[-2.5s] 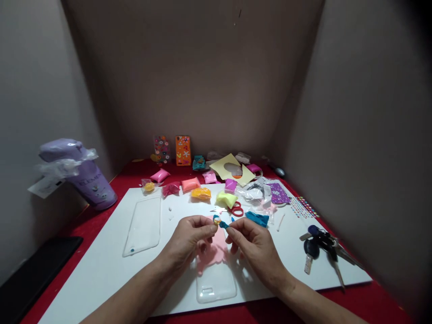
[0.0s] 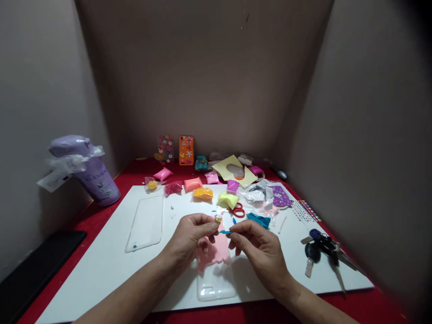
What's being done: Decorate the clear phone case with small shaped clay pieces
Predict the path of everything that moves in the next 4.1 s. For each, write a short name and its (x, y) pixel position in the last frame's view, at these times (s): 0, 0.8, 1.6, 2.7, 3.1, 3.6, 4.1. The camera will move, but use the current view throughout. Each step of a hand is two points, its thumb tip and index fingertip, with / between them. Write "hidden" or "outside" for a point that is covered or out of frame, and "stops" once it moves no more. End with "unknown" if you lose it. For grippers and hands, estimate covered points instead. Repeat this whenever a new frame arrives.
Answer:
small teal and yellow clay ornament: (219, 221) (222, 226) (224, 230) (226, 229) (227, 229) (227, 230) (225, 232)
left hand: (222, 225)/(217, 228) (224, 228)/(220, 233) (226, 231)/(221, 235) (227, 230)/(224, 239) (228, 228)/(225, 240) (229, 231)/(225, 224) (228, 232)/(226, 227)

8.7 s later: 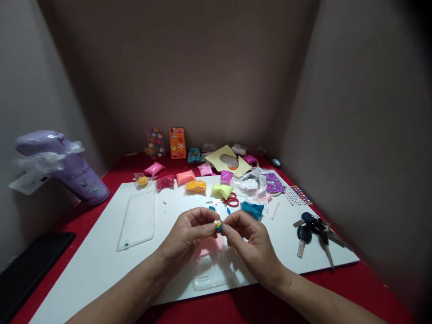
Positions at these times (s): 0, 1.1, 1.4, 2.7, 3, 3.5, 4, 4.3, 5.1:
small teal and yellow clay ornament: (219, 226) (219, 225) (218, 225) (217, 222) (218, 222) (221, 223) (220, 223) (218, 223) (203, 209)
left hand: (220, 226)/(219, 219) (222, 227)/(219, 215) (220, 226)/(218, 217) (220, 227)/(214, 209) (222, 229)/(214, 210) (224, 227)/(219, 222) (220, 226)/(216, 220) (218, 225)/(213, 219) (201, 213)/(200, 214)
right hand: (224, 226)/(225, 232) (223, 221)/(229, 228) (224, 220)/(228, 226) (218, 226)/(217, 231) (219, 225)/(221, 233) (220, 226)/(221, 231) (219, 226)/(223, 233) (225, 217)/(221, 221) (223, 216)/(222, 222)

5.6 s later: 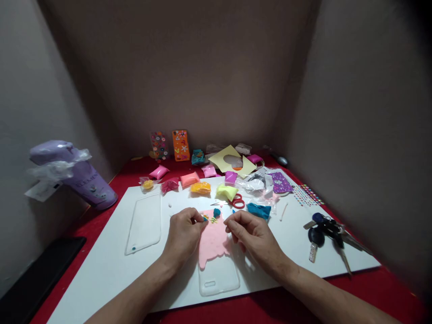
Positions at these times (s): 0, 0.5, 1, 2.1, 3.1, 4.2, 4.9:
small teal and yellow clay ornament: (205, 219) (205, 221) (206, 224) hidden (197, 204) (193, 207) (193, 207)
left hand: (205, 221)/(204, 226) (201, 224)/(204, 228) (200, 228)/(204, 230) unknown
right hand: (228, 220)/(228, 229) (229, 219)/(229, 231) (228, 220)/(227, 230) (224, 243)/(219, 247) (225, 239)/(222, 246) (247, 198)/(244, 207) (258, 191)/(257, 178)

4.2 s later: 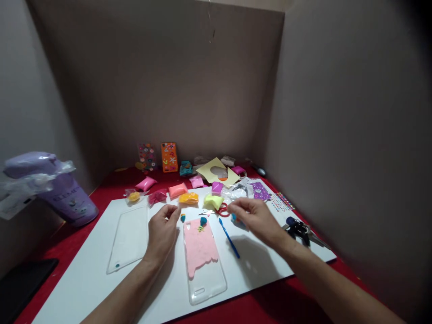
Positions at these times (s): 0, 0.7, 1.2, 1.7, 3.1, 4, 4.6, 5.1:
plastic bag of white clay: (240, 191) (241, 191) (224, 218) (219, 230) (226, 241) (222, 245) (224, 241) (223, 240)
left hand: (181, 210)/(181, 215) (183, 208)/(183, 216) (189, 217)/(194, 209) (204, 232)/(207, 223) (214, 248)/(216, 242) (217, 253)/(211, 257) (217, 243)/(218, 250) (213, 246)/(208, 251)
right hand: (232, 206)/(229, 214) (242, 200)/(241, 188) (229, 228)/(226, 215) (223, 239)/(216, 227) (234, 257)/(230, 248) (226, 259)/(221, 255) (226, 251)/(221, 246) (224, 250)/(221, 246)

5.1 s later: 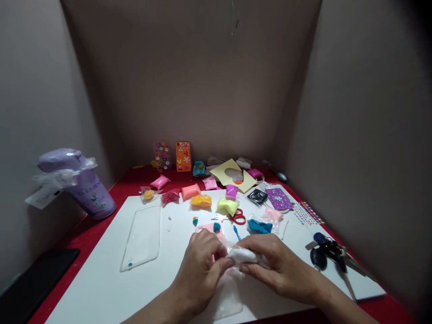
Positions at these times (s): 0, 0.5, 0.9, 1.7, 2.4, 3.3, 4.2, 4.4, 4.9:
plastic bag of white clay: (243, 257) (243, 254) (241, 249) (240, 252) (239, 243) (241, 243) (240, 254) (236, 252) (235, 255)
small white clay piece: hidden hidden hidden hidden hidden (200, 228) (215, 238) (213, 236) (209, 228)
left hand: (229, 258)/(224, 264) (233, 261)/(225, 262) (227, 243)/(228, 255) (233, 249)/(231, 255) (228, 241)/(227, 247) (217, 228)/(210, 230) (223, 243)/(220, 243) (221, 240)/(219, 240) (224, 239)/(215, 234)
right hand: (242, 266)/(238, 260) (243, 262)/(237, 258) (243, 256)/(240, 256) (241, 260)/(237, 258) (242, 252)/(240, 252) (243, 250)/(242, 253) (241, 262)/(238, 259) (240, 258)/(229, 234) (239, 261)/(225, 238)

